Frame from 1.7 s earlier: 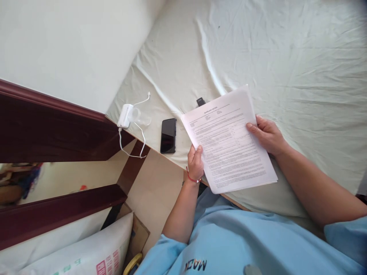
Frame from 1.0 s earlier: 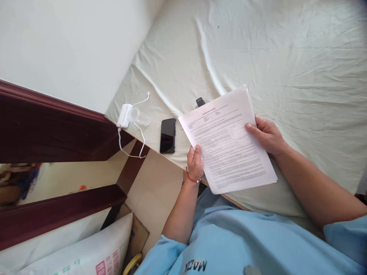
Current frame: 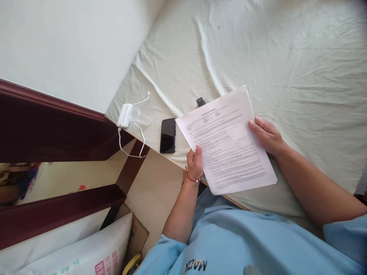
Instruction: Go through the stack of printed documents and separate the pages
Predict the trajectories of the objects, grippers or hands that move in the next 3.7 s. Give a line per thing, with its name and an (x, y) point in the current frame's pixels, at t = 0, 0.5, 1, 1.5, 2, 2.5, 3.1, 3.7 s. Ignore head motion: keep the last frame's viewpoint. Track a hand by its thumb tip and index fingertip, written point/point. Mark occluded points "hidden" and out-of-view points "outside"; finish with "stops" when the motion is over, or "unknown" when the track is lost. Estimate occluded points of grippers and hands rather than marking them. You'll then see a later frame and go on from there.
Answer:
stack of printed documents: (229, 143) (231, 148) (226, 156) (236, 143) (228, 145) (228, 150) (250, 140) (233, 154)
left hand: (198, 146)/(204, 140) (201, 152)/(210, 149) (193, 155)/(199, 157) (186, 150)/(183, 142) (192, 151)/(198, 152) (193, 151)/(196, 149) (190, 152)/(191, 145) (196, 156)/(200, 155)
right hand: (248, 121)/(240, 125) (249, 119)/(243, 122) (242, 140)/(248, 141) (261, 123)/(264, 117) (248, 130)/(248, 123) (248, 132)/(255, 137) (273, 116)/(278, 112) (252, 131)/(252, 128)

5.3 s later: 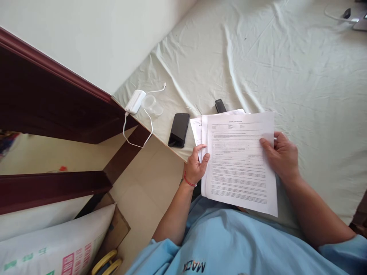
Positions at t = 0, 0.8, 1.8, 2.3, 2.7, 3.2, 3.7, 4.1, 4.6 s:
stack of printed documents: (239, 160) (232, 157) (237, 154) (239, 154) (235, 158) (234, 157) (232, 158) (231, 160) (236, 157)
left hand: (208, 154)/(205, 146) (207, 156)/(198, 142) (199, 153)/(190, 138) (201, 154)/(197, 141) (202, 154)/(201, 142) (201, 154)/(202, 143) (203, 154)/(201, 142) (203, 154)/(201, 142) (206, 167)/(204, 152)
right hand: (261, 139)/(264, 138) (257, 141)/(262, 130) (265, 140)/(267, 145) (266, 139)/(267, 140) (261, 141)/(261, 143) (265, 139)/(264, 140) (261, 140)/(260, 142) (259, 141)/(258, 142) (261, 141)/(262, 127)

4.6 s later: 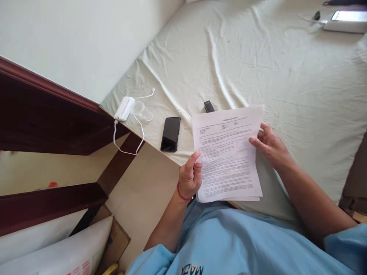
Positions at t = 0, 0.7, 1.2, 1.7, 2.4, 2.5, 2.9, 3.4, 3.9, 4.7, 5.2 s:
stack of printed documents: (228, 155) (238, 161) (237, 167) (239, 169) (239, 171) (239, 171) (242, 169) (237, 158) (233, 163) (234, 167) (235, 167)
left hand: (200, 167)/(197, 153) (224, 144)/(226, 146) (224, 143)/(227, 145) (224, 145)/(228, 148) (223, 143)/(222, 155) (223, 143)/(223, 154) (219, 140)/(224, 143) (208, 141)/(214, 140) (215, 138)/(215, 137) (216, 135)/(221, 143) (214, 135)/(220, 143)
right hand: (249, 137)/(250, 124) (258, 126)/(268, 105) (234, 126)/(235, 132) (230, 127)/(225, 126) (218, 133)/(212, 130) (219, 129)/(212, 128) (219, 124)/(219, 130) (263, 123)/(259, 112) (248, 145)/(241, 143) (254, 129)/(247, 125) (254, 128)/(251, 131)

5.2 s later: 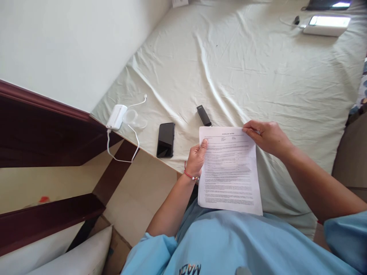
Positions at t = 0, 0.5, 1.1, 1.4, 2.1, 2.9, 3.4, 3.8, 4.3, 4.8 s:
stack of printed documents: (229, 169) (230, 169) (233, 170) (233, 170) (233, 174) (233, 175) (235, 162) (236, 160) (235, 160) (222, 176)
left hand: (208, 139)/(214, 146) (206, 139)/(215, 144) (209, 140)/(217, 145) (210, 140)/(219, 147) (209, 164)/(212, 165) (209, 181)/(210, 188) (213, 176)/(219, 177) (213, 172)/(220, 176) (214, 172)/(221, 176) (198, 194)/(207, 188)
right hand: (245, 130)/(243, 133) (247, 128)/(241, 131) (228, 131)/(217, 127) (226, 132)/(223, 135) (216, 132)/(220, 138) (218, 131)/(222, 137) (215, 123)/(216, 128) (215, 122)/(211, 119) (218, 128)/(202, 124) unknown

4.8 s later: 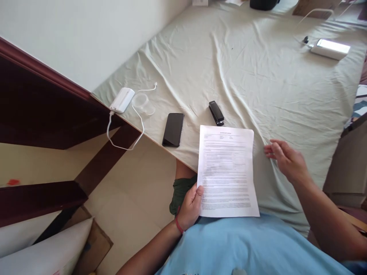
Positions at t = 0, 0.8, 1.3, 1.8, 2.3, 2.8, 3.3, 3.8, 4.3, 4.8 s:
stack of printed documents: (228, 170) (234, 147) (232, 149) (229, 151) (230, 151) (240, 145) (239, 147) (244, 143) (236, 148) (233, 147)
left hand: (203, 185)/(211, 182) (198, 155)/(197, 158) (208, 135)/(202, 144) (206, 135)/(203, 141) (206, 136)/(203, 137) (201, 132)/(193, 126) (203, 133)/(200, 129) (203, 134)/(199, 130) (207, 137)/(206, 137) (205, 135)/(199, 139)

